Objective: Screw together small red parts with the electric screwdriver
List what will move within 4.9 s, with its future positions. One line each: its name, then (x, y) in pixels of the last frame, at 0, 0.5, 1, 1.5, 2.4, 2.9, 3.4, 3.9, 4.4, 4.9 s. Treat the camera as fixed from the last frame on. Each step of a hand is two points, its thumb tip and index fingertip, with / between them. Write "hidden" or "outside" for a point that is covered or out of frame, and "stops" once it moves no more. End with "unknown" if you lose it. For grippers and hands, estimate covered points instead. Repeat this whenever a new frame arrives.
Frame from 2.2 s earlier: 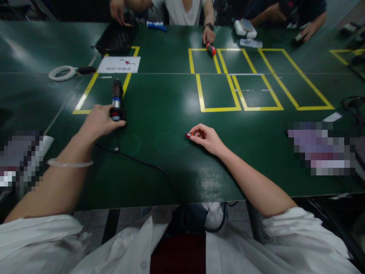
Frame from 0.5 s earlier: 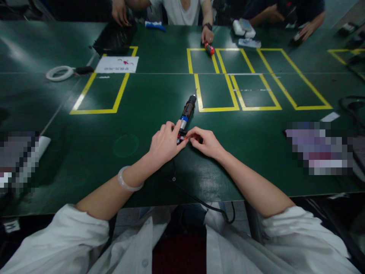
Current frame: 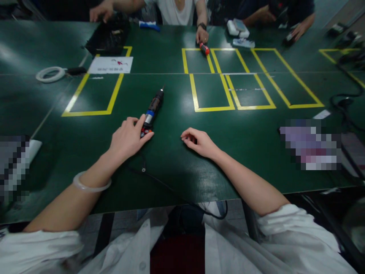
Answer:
black and blue electric screwdriver: (152, 112) (100, 97) (91, 93) (88, 91) (84, 95) stops
small red part: (147, 132) (119, 122) (90, 111) (119, 120) (181, 138) (180, 138) (180, 137) (179, 137) (180, 138) (182, 136)
left hand: (153, 133)/(146, 116) (104, 113)/(91, 106) (101, 110)/(83, 107) (94, 98)/(92, 96) (178, 136)/(180, 132) (178, 141)/(179, 137) (179, 140)/(179, 138) (178, 140)/(178, 137) (179, 140)/(180, 137) (180, 141)/(181, 134)
right hand: (186, 141)/(182, 140) (185, 142)/(183, 142) (185, 142)/(183, 143) (185, 143)/(182, 143) (182, 143)/(182, 139) (182, 142)/(181, 138) (180, 140)/(182, 137) (180, 143)/(183, 135) (180, 141)/(184, 138) (183, 133)/(184, 136)

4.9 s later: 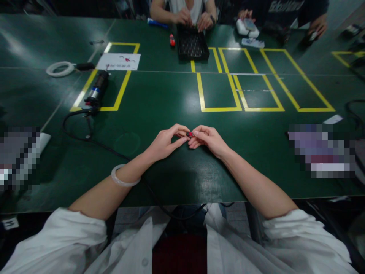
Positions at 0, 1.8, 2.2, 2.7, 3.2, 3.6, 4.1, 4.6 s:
black and blue electric screwdriver: (98, 90) (118, 94) (167, 111) (182, 117) (183, 118) (183, 118) (184, 115) (149, 100)
small red part: (190, 135) (188, 138) (188, 136) (189, 136) (186, 137) (186, 137) (185, 135) (146, 118)
left hand: (188, 140)/(189, 133) (131, 115)/(117, 105) (172, 134)/(163, 118) (184, 142)/(180, 123) (184, 142)/(180, 124) (186, 141)/(180, 124) (186, 138)/(180, 119) (152, 120)/(143, 105)
right hand: (192, 132)/(192, 135) (189, 141)/(190, 136) (191, 138)/(192, 136) (192, 140)/(193, 139) (189, 139)/(188, 139) (190, 138)/(188, 138) stops

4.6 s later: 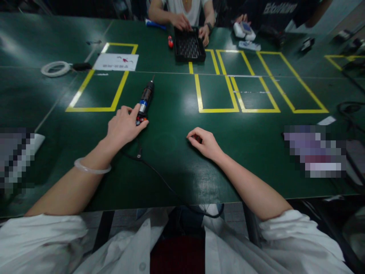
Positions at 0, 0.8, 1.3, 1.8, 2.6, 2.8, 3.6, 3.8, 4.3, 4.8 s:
black and blue electric screwdriver: (145, 102) (94, 90) (93, 90) stops
small red part: (143, 119) (91, 107) (133, 121) (183, 137) stops
left hand: (149, 121)/(140, 106) (100, 109)/(87, 99) unknown
right hand: (189, 139)/(188, 141) (189, 140)/(188, 142) (189, 140)/(187, 142) (184, 145)/(184, 135) (185, 144)/(186, 137) (185, 142)/(186, 139) (185, 141)/(186, 137) (185, 139)/(186, 140) (186, 136)/(187, 144) (185, 140)/(186, 138)

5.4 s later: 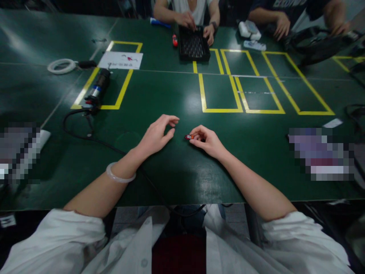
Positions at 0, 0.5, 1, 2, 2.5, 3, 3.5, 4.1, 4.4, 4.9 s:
black and blue electric screwdriver: (98, 89) hidden hidden (188, 118) (191, 119) (191, 117) (166, 109) (101, 89) (99, 87) (98, 89)
small red part: (188, 138) (188, 138) (188, 138) (190, 135) (188, 137) (190, 138) (159, 127) (97, 106) (94, 104) (148, 108)

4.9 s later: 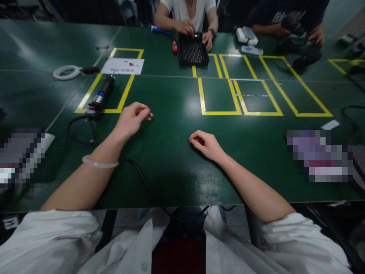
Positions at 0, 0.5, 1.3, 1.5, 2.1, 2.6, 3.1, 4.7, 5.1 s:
black and blue electric screwdriver: (102, 94) (102, 94) (102, 94) (102, 94) (102, 94) (102, 94) (102, 94) (129, 103) (176, 117)
small red part: (149, 112) (186, 141) (188, 140) (188, 140) (187, 139) (187, 138) (188, 139) (187, 139) (189, 137)
left hand: (148, 111)/(149, 110) (187, 143)/(193, 128) (185, 143)/(189, 132) (185, 142)/(189, 133) (186, 141)/(186, 139) (186, 141)/(187, 139) (187, 141)/(187, 139) (136, 123)/(128, 112) (179, 140)/(175, 123)

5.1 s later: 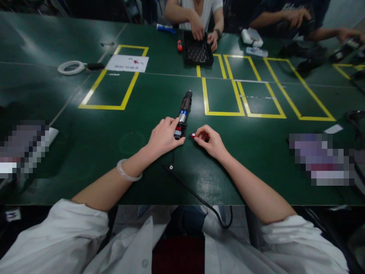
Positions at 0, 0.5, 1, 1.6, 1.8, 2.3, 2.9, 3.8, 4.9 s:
black and blue electric screwdriver: (183, 115) (197, 121) (197, 120) (178, 112) (150, 104) (109, 92) (109, 91) (112, 92) (112, 92)
small red part: (194, 135) (194, 137) (195, 137) (169, 129) (144, 120) (104, 107) (134, 118) (192, 140) (191, 139)
left hand: (183, 138)/(180, 121) (191, 144)/(191, 126) (194, 142)/(190, 125) (173, 132)/(168, 115) (150, 122)/(141, 108) (112, 110)/(99, 102) (106, 104)/(99, 106) (193, 142)/(197, 131) (190, 141)/(192, 134)
right hand: (195, 139)/(197, 137) (196, 140)/(197, 140) (200, 137)/(198, 137) (197, 141)/(195, 141) (196, 141)/(194, 141) (195, 141)/(193, 140) (195, 142)/(192, 139) (191, 147)/(191, 142) (194, 142)/(193, 139)

